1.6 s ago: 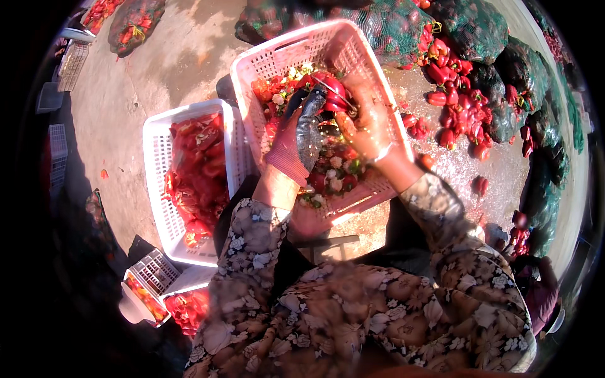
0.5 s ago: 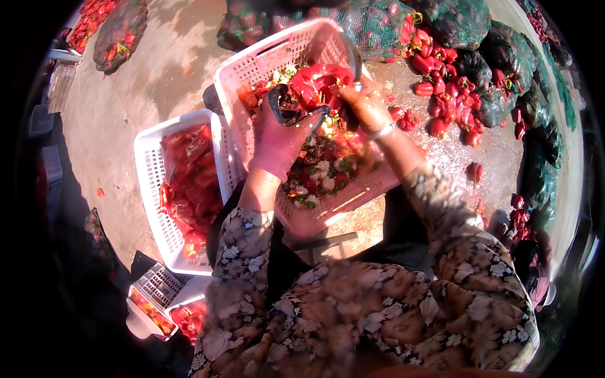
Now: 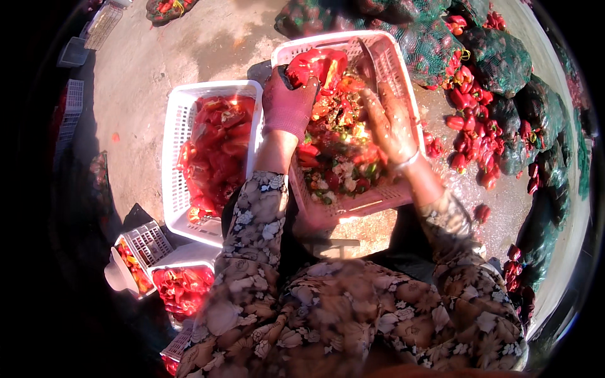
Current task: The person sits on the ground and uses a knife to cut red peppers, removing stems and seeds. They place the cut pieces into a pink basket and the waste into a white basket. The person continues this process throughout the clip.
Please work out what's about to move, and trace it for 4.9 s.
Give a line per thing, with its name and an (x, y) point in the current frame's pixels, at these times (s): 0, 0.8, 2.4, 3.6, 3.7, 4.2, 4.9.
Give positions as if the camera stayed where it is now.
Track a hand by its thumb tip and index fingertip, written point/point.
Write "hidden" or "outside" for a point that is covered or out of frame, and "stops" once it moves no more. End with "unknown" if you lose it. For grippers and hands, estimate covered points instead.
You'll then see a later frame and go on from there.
curved knife: (369, 68) (253, 125) (488, 207) (445, 90) (423, 92) (362, 103) (395, 103)
red bell pepper: (316, 69) (151, 112) hidden hidden hidden hidden hidden
long red bell pepper: (482, 214) hidden (479, 217) (404, 94) (381, 96) (359, 102) (350, 105)
left hand: (314, 79)/(297, 71) (162, 112)/(146, 118) (328, 78)/(322, 60) (401, 119)/(394, 99) (384, 116)/(377, 96) (352, 119)/(336, 94) (322, 103)/(318, 91)
right hand: (366, 98)/(367, 90) (260, 140)/(269, 140) (477, 207)/(481, 210) (425, 127)/(432, 109) (402, 129)/(410, 109) (367, 130)/(370, 127) (368, 127)/(387, 109)

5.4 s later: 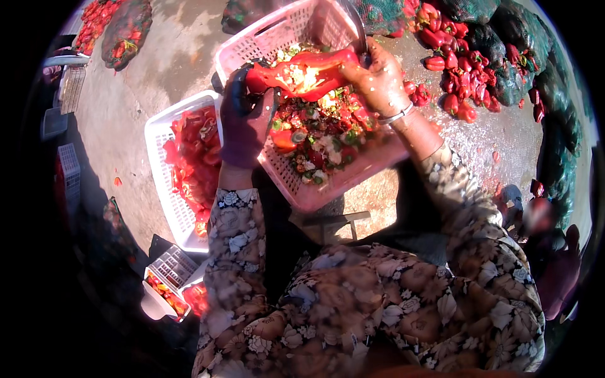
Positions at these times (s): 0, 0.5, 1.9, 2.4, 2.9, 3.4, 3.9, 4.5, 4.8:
curved knife: (359, 33) (355, 53) (364, 22) (344, 42) (385, 20) (358, 39) (446, 94) (473, 119) (467, 123)
long red bell pepper: (302, 76) (311, 75) (328, 65) (310, 78) (335, 58) (322, 89) hidden hidden hidden
orange-red bell pepper: (467, 112) (467, 112) (467, 112) (467, 112) (467, 112) (467, 112) (462, 113) (458, 113) (453, 115)
left hand: (273, 93)/(256, 70) (303, 89)/(284, 65) (196, 116)/(176, 111) (299, 85)/(287, 71) (266, 81)/(250, 72) (292, 91)/(292, 71) (180, 126)/(172, 119) (241, 93)/(234, 83) (262, 85)/(259, 73)
right hand: (340, 66)/(345, 48) (336, 72)/(343, 58) (351, 56)/(359, 47) (329, 82)/(336, 66) (360, 63)/(367, 49) (338, 78)/(338, 62) (461, 83)/(467, 83) (460, 113)/(465, 118) (459, 118)/(464, 120)

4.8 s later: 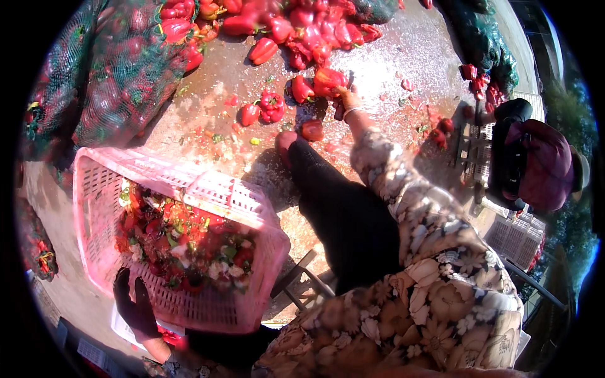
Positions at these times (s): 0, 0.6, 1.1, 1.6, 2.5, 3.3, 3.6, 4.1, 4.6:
curved knife: (351, 83) (134, 272) outside (144, 375) (141, 352) (138, 377) outside outside outside
orange-red bell pepper: (329, 82) (160, 305) outside outside (140, 376) outside outside outside outside
left hand: (133, 280)/(122, 267) (196, 295)/(134, 301) (162, 373)/(123, 346) outside/(131, 367) (127, 349)/(113, 335) (143, 356)/(128, 342) (156, 372)/(141, 359) outside/(135, 365) (160, 367)/(133, 355)
right hand: (336, 86)/(345, 81) (175, 306)/(140, 262) outside/(167, 374) outside/(171, 371) (168, 356)/(151, 349) outside/(137, 360) outside/(142, 367) outside outside

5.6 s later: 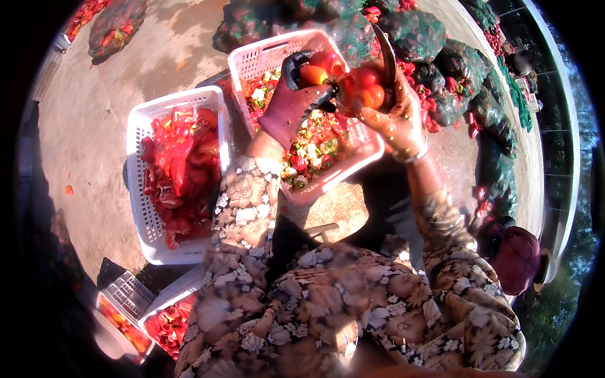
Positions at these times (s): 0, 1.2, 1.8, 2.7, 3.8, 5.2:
curved knife: (388, 61) (362, 105) (375, 66) (264, 18) (359, 104) (427, 127)
orange-red bell pepper: (342, 79) (341, 135) (348, 97) (260, 55) (326, 117) (387, 141)
left hand: (330, 85)/(322, 57) (299, 69)/(289, 57) (270, 53)/(255, 48) (277, 57)/(263, 44) (330, 132)/(314, 109) (318, 146)/(316, 135)
right hand: (360, 109)/(370, 68) (336, 150)/(350, 112) (382, 101)/(371, 90) (288, 53)/(269, 19) (351, 131)/(364, 107) (397, 154)/(407, 137)

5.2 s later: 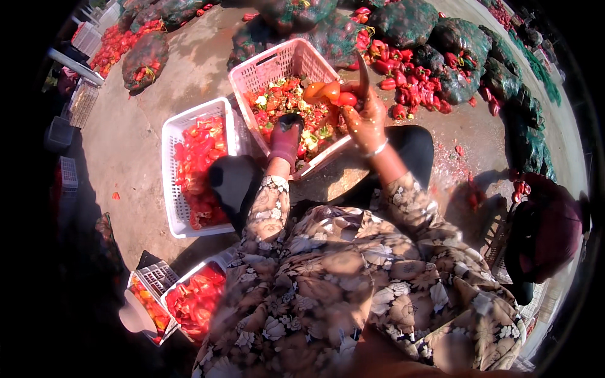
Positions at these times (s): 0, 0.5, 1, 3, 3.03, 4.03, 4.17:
curved knife: (363, 76) (359, 106) (371, 92) (434, 95) (433, 94) (307, 62) (308, 68)
orange-red bell pepper: (329, 96) (325, 110) (344, 108) hidden hidden hidden hidden
split red bell pepper: hidden hidden hidden (417, 100) (417, 99) (272, 65) (273, 61)
left hand: (298, 122)/(296, 115) (330, 108)/(328, 96) (304, 105)/(305, 93) (282, 86)/(285, 78) (282, 87)/(284, 79) (289, 109)/(289, 103) (287, 118)/(287, 112)
right hand: (344, 106)/(347, 88) (344, 119)/(348, 99) (350, 115)/(352, 106) (427, 103)/(427, 104) (427, 102)/(427, 103) (308, 76)/(303, 70) (316, 75)/(309, 71)

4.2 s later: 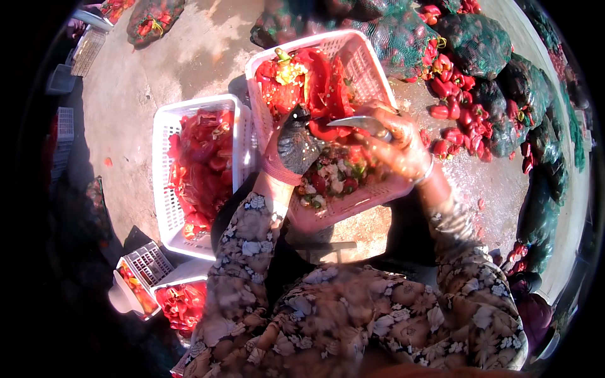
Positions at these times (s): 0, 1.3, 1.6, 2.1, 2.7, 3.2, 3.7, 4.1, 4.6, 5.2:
curved knife: (361, 124) (378, 80) (411, 80) (390, 83) (381, 92) (493, 114) (480, 143) (479, 148) (455, 95) (457, 135)
split red bell pepper: (304, 87) (348, 119) (332, 117) (226, 101) hidden hidden hidden hidden hidden hidden
small red pepper: hidden hidden hidden hidden hidden hidden (463, 143) (465, 153) (437, 99) (327, 97)
left hand: (310, 187)/(310, 172) (339, 112)/(336, 105) (314, 105)/(308, 97) (205, 122)/(208, 107) (185, 245)/(189, 240) (208, 123)/(213, 114) (333, 128)/(335, 116) (347, 118)/(350, 109) (417, 93)/(416, 91) (354, 68)/(364, 86)
right hand: (370, 142)/(361, 129) (379, 112)/(386, 97) (400, 105)/(414, 96) (392, 105)/(401, 95) (394, 110)/(396, 100) (485, 123)/(489, 124) (472, 144)/(478, 148) (469, 148)/(473, 149) (450, 110)/(449, 105) (450, 141)/(457, 139)

